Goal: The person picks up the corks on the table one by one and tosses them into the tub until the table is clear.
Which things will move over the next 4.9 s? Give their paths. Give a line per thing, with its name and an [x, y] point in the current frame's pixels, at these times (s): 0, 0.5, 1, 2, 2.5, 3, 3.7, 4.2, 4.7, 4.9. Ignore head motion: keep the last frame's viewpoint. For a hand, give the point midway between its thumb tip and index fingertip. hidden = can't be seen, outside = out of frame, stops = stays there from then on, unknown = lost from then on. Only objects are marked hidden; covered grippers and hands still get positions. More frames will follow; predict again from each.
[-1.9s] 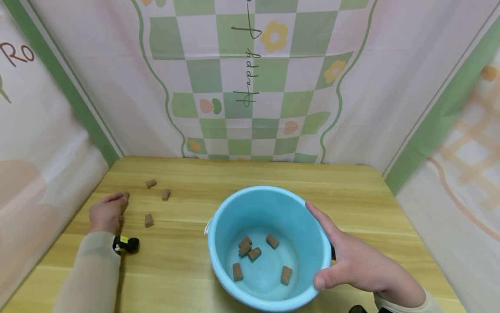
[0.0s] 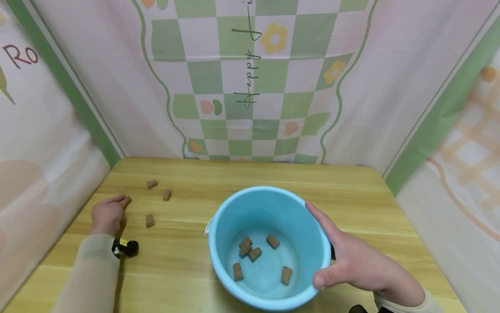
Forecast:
brown cork: [127, 201] [125, 201] [129, 191] [155, 169] [171, 166] [185, 169] [215, 185] [228, 194] [235, 201] [240, 215]
left hand: [138, 197] [134, 197] [136, 190] [163, 165] [180, 163] [195, 167] [224, 183] [237, 193] [245, 200] [247, 199]

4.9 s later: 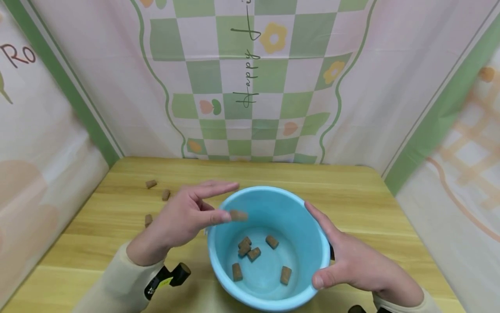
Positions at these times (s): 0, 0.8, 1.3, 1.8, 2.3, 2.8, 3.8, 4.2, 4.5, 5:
brown cork: [239, 216] [259, 292] stops
brown cork: [148, 220] [148, 220] [148, 220] [148, 220] [148, 220] [148, 220] [153, 219] [152, 210] [151, 211] [148, 209]
left hand: [246, 200] [238, 195] [218, 184] [175, 178] [157, 186] [159, 201] [165, 218] [164, 210] [162, 208] [158, 205]

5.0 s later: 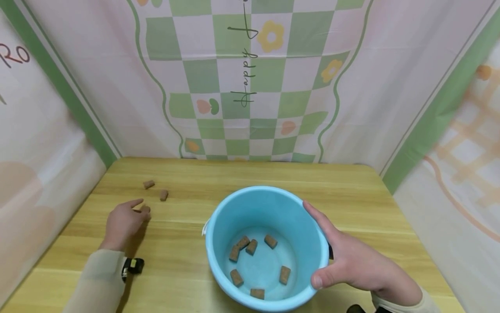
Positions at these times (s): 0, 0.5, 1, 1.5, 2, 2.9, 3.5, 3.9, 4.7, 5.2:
brown cork: [145, 210] [145, 210] [150, 209] [152, 203] [159, 196] [178, 186] [202, 190] [220, 193] [236, 199] [272, 274]
left hand: [156, 206] [157, 208] [160, 207] [160, 201] [167, 193] [185, 184] [208, 186] [225, 189] [243, 195] [244, 188]

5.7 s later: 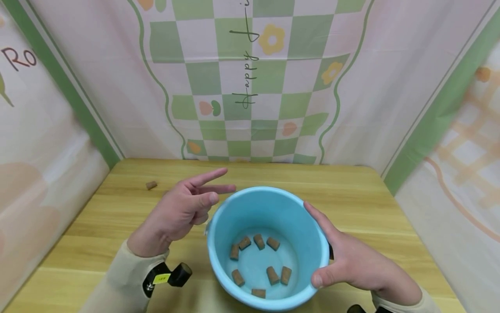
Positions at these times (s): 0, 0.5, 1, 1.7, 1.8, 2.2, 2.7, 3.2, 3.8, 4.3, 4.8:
left hand: [235, 182] [227, 177] [187, 154] [142, 150] [139, 152] [135, 168] [142, 183] [149, 183] [158, 183] [160, 185] [158, 187]

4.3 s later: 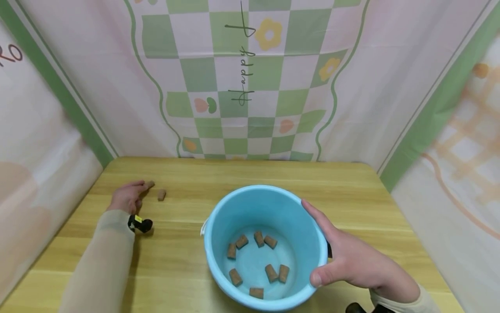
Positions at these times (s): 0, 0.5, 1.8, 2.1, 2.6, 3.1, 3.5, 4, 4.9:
brown cork: [148, 185] [145, 190] [141, 191] [140, 191] [139, 191] [138, 191] [146, 180] [161, 169] [190, 168]
left hand: [155, 184] [153, 187] [150, 190] [150, 191] [149, 190] [148, 188] [154, 177] [171, 165] [201, 164]

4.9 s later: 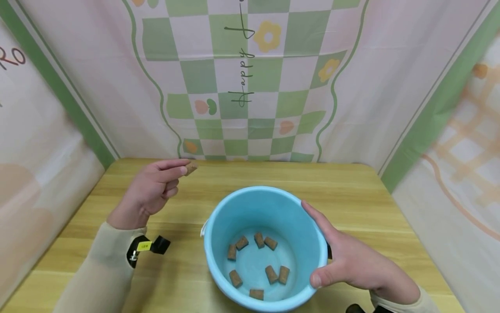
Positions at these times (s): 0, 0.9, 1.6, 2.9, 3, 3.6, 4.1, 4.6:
brown cork: [190, 169] [229, 195] [241, 202] [247, 266] stops
left hand: [200, 165] [237, 194] [248, 201] [203, 163] [193, 157] [166, 153] [160, 170] [166, 184]

